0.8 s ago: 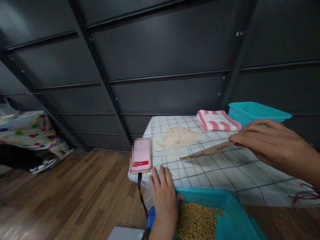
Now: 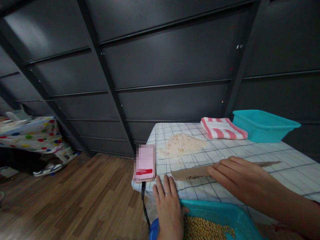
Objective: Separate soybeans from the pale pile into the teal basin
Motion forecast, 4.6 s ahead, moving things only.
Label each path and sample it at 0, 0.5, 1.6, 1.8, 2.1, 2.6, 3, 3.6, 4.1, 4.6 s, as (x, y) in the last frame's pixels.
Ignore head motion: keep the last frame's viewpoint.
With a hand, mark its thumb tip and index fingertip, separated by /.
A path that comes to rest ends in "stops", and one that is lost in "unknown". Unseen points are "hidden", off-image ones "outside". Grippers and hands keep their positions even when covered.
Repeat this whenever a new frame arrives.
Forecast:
brown cardboard sheet: (218, 170) (207, 152) (198, 135) (194, 130) (183, 124) (178, 127) (186, 127) (192, 128) (199, 130) (206, 141)
left hand: (180, 204)/(171, 178) (183, 202)/(171, 177) (184, 201)/(171, 177) (183, 202)/(172, 177) (178, 195)/(171, 177) (175, 191)/(171, 177) (176, 193)/(171, 177) (179, 197)/(171, 176) (181, 202)/(170, 177) (178, 200)/(170, 177)
right hand: (223, 174)/(211, 175) (209, 154)/(200, 155) (200, 134)/(192, 134) (190, 130)/(185, 132) (181, 124)/(176, 127) (177, 121)/(174, 124) (188, 119)/(182, 123) (190, 123)/(185, 125) (198, 124)/(193, 127) (208, 137)/(200, 140)

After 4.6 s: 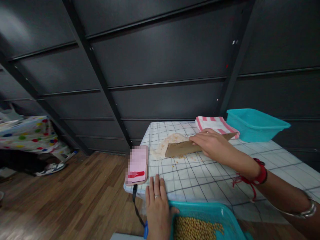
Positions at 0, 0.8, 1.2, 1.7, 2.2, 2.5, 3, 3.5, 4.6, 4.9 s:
brown cardboard sheet: (195, 145) (196, 149) (201, 153) (211, 155) (223, 156) (222, 167) (221, 177) (223, 182) (238, 195) (237, 191)
small cluster of loose soybeans: (179, 161) (180, 159) (180, 160) (181, 165) (181, 165) (181, 167) (182, 175) (180, 185) (188, 194) (187, 194)
right hand: (197, 142)/(190, 143) (200, 145)/(192, 146) (206, 150)/(196, 152) (219, 152)/(207, 153) (225, 155)/(214, 152) (224, 166)/(213, 169) (221, 174)/(217, 183) (221, 181)/(219, 192) (235, 193)/(218, 189) (225, 188)/(218, 194)

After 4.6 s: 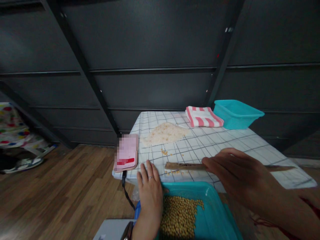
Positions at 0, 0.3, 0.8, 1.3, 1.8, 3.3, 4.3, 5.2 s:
brown cardboard sheet: (220, 167) (219, 165) (222, 183) (222, 152) (224, 162) (191, 148) (191, 151) (198, 160)
right hand: (218, 166)/(203, 165) (209, 164)/(203, 169) (240, 185)/(214, 185) (219, 146)/(209, 145) (223, 156)/(216, 165) (186, 146)/(178, 147) (190, 150)/(181, 152) (195, 159)/(192, 166)

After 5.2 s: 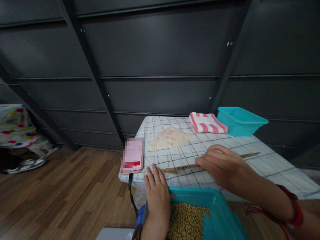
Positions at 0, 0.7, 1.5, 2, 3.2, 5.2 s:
brown cardboard sheet: (207, 164) (228, 165) (205, 148) (195, 149) (155, 129) (155, 127)
left hand: (169, 193)/(159, 168) (167, 192)/(158, 168) (167, 191)/(159, 168) (168, 191)/(159, 169) (165, 182)/(159, 168) (165, 181)/(159, 168)
right hand: (205, 163)/(201, 170) (238, 161)/(229, 166) (206, 150)/(198, 151) (198, 154)/(189, 155) (161, 121)/(160, 125) (162, 119)/(161, 123)

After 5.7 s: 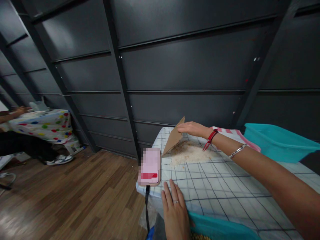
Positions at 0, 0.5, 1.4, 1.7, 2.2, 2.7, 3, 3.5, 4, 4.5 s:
brown cardboard sheet: (174, 137) (173, 137) (183, 139) (180, 146) (176, 144) (185, 143) (187, 146) (182, 149) (180, 150) (182, 145)
left hand: (188, 208)/(177, 185) (185, 204)/(177, 185) (179, 201)/(176, 185) stops
right hand: (182, 132)/(179, 135) (181, 132)/(179, 135) (194, 132)/(189, 136) (189, 138)/(185, 142) (186, 136)/(182, 140) (195, 136)/(190, 140) (197, 140)/(193, 144) (191, 141)/(187, 144) (190, 142)/(185, 145) (193, 137)/(188, 141)

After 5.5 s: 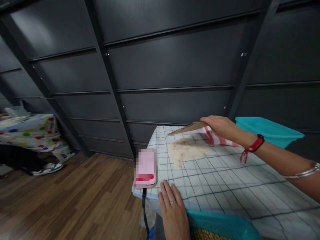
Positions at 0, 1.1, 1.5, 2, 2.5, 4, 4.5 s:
brown cardboard sheet: (195, 127) (194, 134) (184, 141) (187, 139) (196, 146) (202, 143) (210, 160)
left hand: (180, 200)/(173, 184) (179, 208)/(172, 185) (177, 203)/(172, 185) (179, 209)/(172, 184) (181, 213)/(172, 184) stops
right hand: (210, 124)/(198, 123) (197, 132)/(186, 131) (184, 139)/(177, 140) (189, 138)/(183, 140) (199, 142)/(190, 145) (200, 144)/(190, 145) (214, 159)/(203, 160)

